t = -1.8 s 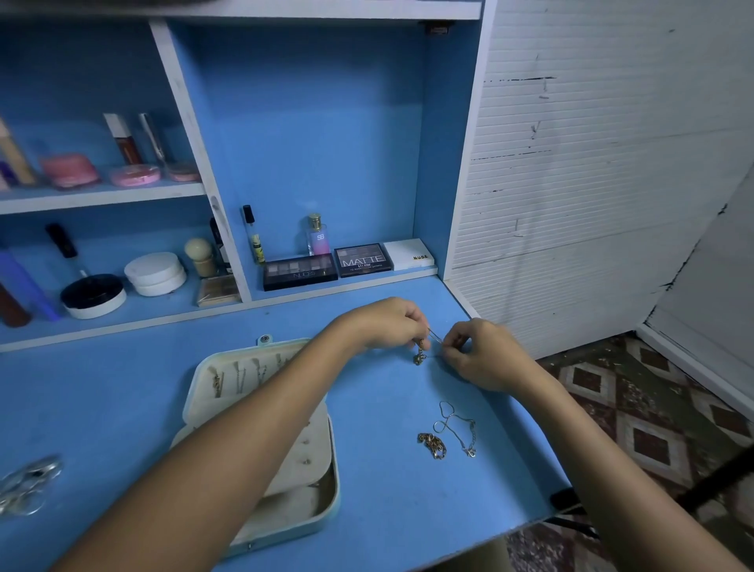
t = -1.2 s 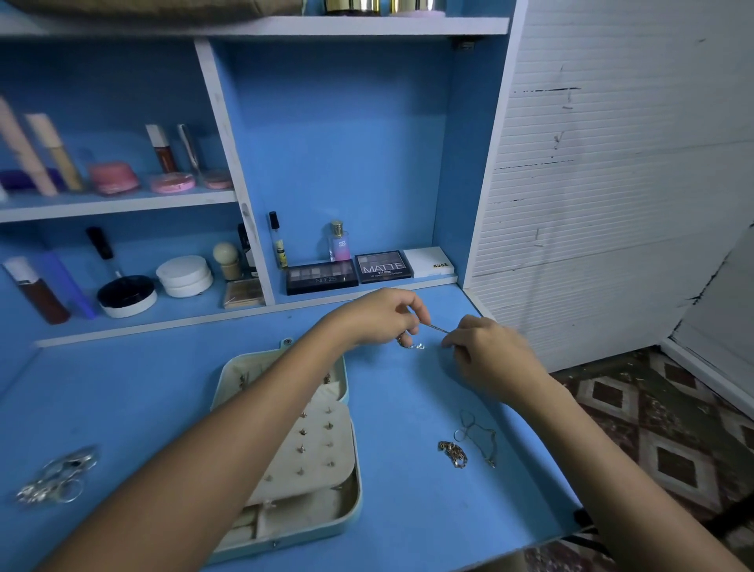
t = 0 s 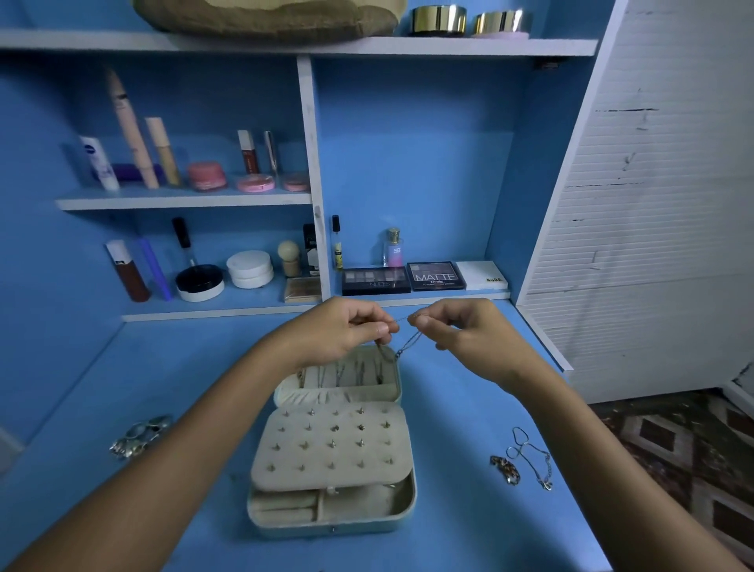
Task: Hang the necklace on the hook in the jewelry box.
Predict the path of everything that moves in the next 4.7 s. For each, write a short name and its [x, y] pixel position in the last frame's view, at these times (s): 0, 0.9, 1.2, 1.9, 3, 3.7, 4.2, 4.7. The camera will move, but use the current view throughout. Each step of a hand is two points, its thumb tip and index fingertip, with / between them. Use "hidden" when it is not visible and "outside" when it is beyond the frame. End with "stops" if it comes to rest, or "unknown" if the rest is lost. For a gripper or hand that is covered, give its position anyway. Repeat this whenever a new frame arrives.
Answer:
gold pendant necklace: [401, 347] [378, 371] [380, 370] [380, 371] [386, 374] [378, 380] [376, 374] [379, 373]
left hand: [387, 325]/[395, 331] [355, 352]/[366, 354] [354, 350]/[371, 355] [364, 363]/[364, 376] [374, 375]/[378, 376] [360, 384]/[363, 383] [367, 384]/[374, 380] [360, 372]/[376, 370]
right hand: [414, 317]/[411, 327] [390, 342]/[389, 350] [390, 352]/[396, 355] [400, 357]/[398, 361] [399, 353]/[382, 348] [400, 365]/[369, 376] [392, 378]/[380, 380] [391, 383]/[386, 383]

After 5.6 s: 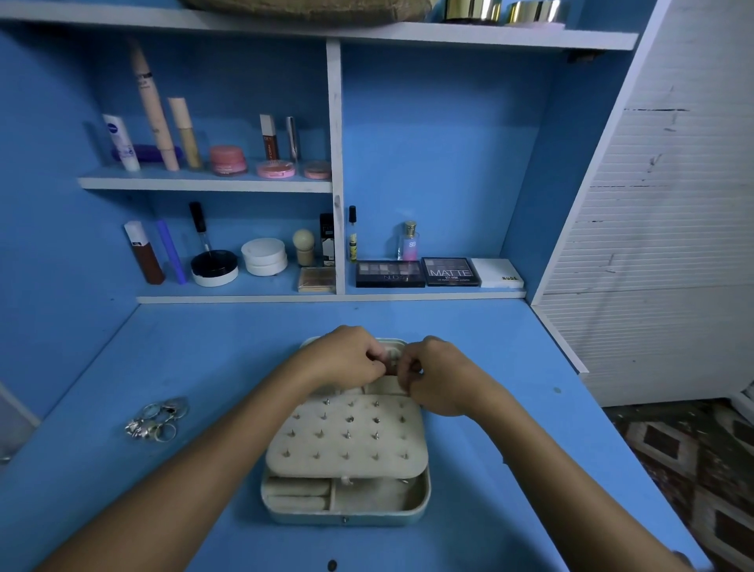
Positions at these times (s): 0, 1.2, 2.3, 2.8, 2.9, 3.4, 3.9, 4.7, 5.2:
thin silver chain necklace: hidden hidden hidden [538, 456] [538, 456] [538, 456] [549, 460] [558, 468] [548, 435]
left hand: [375, 362]/[385, 376] [382, 349]/[404, 350] [384, 377]/[390, 381] [399, 366]/[402, 374] [414, 367]/[416, 374] [499, 418]/[499, 421] [549, 434]/[553, 436] [540, 431]/[531, 441] [558, 404]/[549, 410]
right hand: [416, 376]/[403, 386] [418, 374]/[407, 381] [405, 375]/[399, 385] [426, 361]/[419, 367] [442, 364]/[435, 370] [529, 415]/[527, 420] [550, 467]/[575, 478] [568, 463]/[579, 476] [559, 437]/[558, 446]

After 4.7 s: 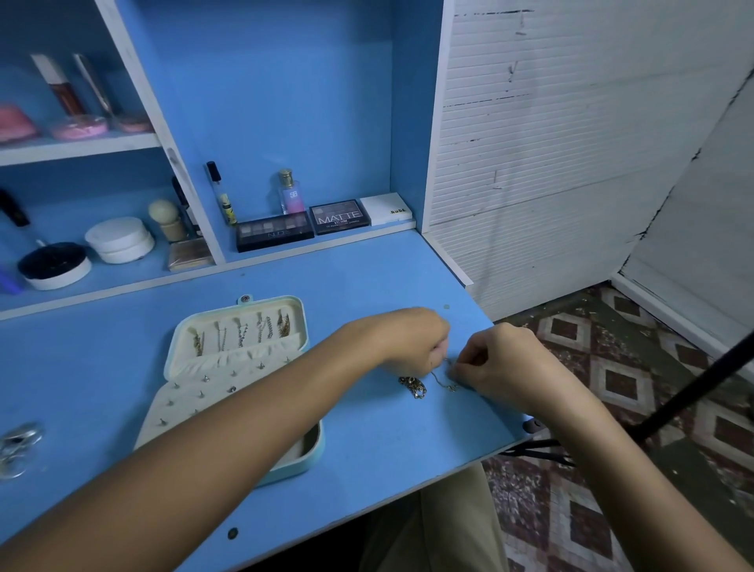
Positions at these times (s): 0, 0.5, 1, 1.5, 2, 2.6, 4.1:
thin silver chain necklace: [445, 375] [431, 349] [387, 307] [312, 315] [260, 302] [264, 315] [258, 323]
left hand: [430, 347]/[423, 358] [435, 318]/[430, 325] [373, 278]/[383, 275] [281, 274]/[295, 274] [236, 291]/[250, 290] [227, 305]/[250, 298] [241, 317]/[251, 306]
right hand: [455, 368]/[464, 376] [444, 348]/[444, 356] [406, 288]/[406, 300] [313, 259]/[312, 273] [279, 283]/[286, 294] [271, 297]/[284, 302] [263, 312]/[255, 303]

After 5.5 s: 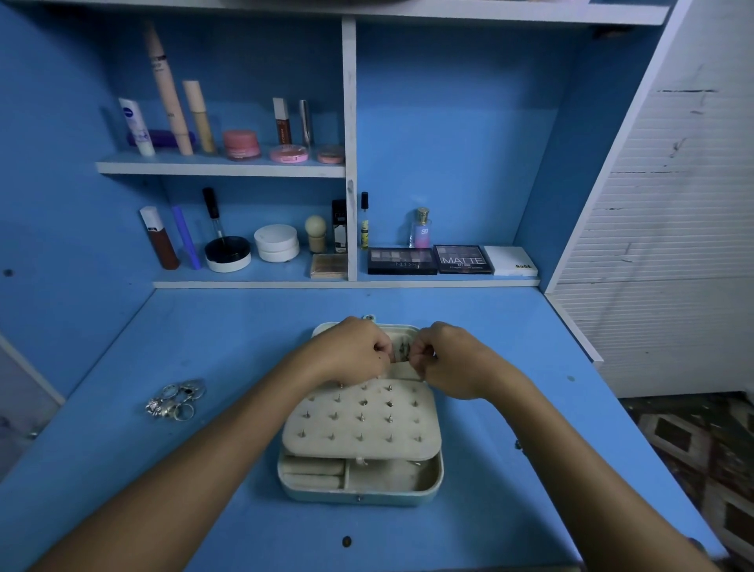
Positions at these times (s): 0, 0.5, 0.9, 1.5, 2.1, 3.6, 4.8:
thick gold link chain: [518, 445] [518, 445] [518, 445] [518, 445] [518, 445] [537, 452] [510, 378]
left hand: [380, 352]/[389, 367] [381, 344]/[395, 351] [378, 349]/[390, 362] [388, 353]/[385, 368] [391, 356]/[393, 364] [515, 427]/[519, 437] [499, 352]/[497, 364]
right hand: [429, 360]/[418, 370] [429, 358]/[417, 366] [428, 358]/[418, 367] [426, 355]/[419, 366] [414, 354]/[414, 361] [544, 449]/[542, 452] [525, 396]/[518, 400]

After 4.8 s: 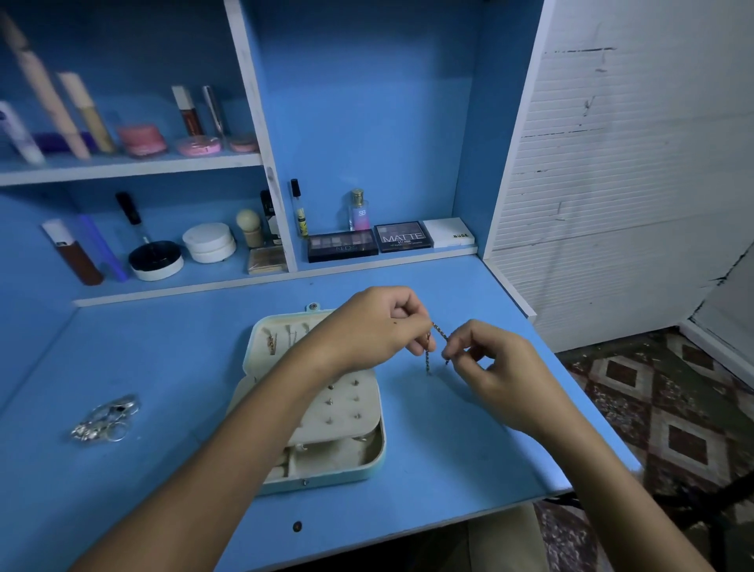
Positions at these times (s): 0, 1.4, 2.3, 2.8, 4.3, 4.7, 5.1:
thick gold link chain: [435, 342] [375, 313] [345, 336] [338, 328] [311, 317] [313, 329] [310, 339]
left hand: [425, 319]/[425, 331] [359, 282]/[365, 291] [306, 319]/[337, 337] [336, 336]/[335, 339] [284, 317]/[304, 313] [275, 322]/[298, 322] [284, 329]/[295, 340]
right hand: [458, 357]/[450, 362] [393, 340]/[393, 319] [377, 324]/[377, 331] [340, 298]/[339, 304] [321, 307]/[325, 310] [328, 309]/[331, 311] [323, 325]/[324, 335]

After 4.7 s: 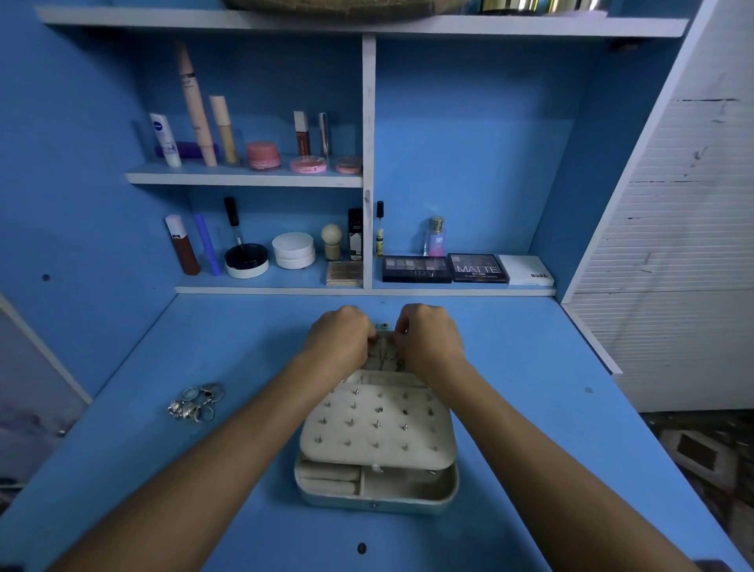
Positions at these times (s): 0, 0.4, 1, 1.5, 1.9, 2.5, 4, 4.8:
cream earring panel of the jewelry box: [378, 426] [378, 426] [378, 426] [378, 426] [378, 426] [378, 426] [377, 426] [379, 402]
left hand: [351, 337]/[370, 339] [359, 345]/[367, 357] [379, 351]/[386, 351] [378, 348]/[395, 346] [370, 353]/[384, 370] [382, 359]/[374, 376] [313, 392]/[328, 391] [321, 403]/[321, 388]
right hand: [401, 331]/[404, 333] [396, 347]/[397, 357] [408, 345]/[403, 352] [412, 372]/[405, 379] [419, 367]/[411, 375] [418, 365]/[408, 372] [450, 402]/[441, 402] [442, 400]/[444, 395]

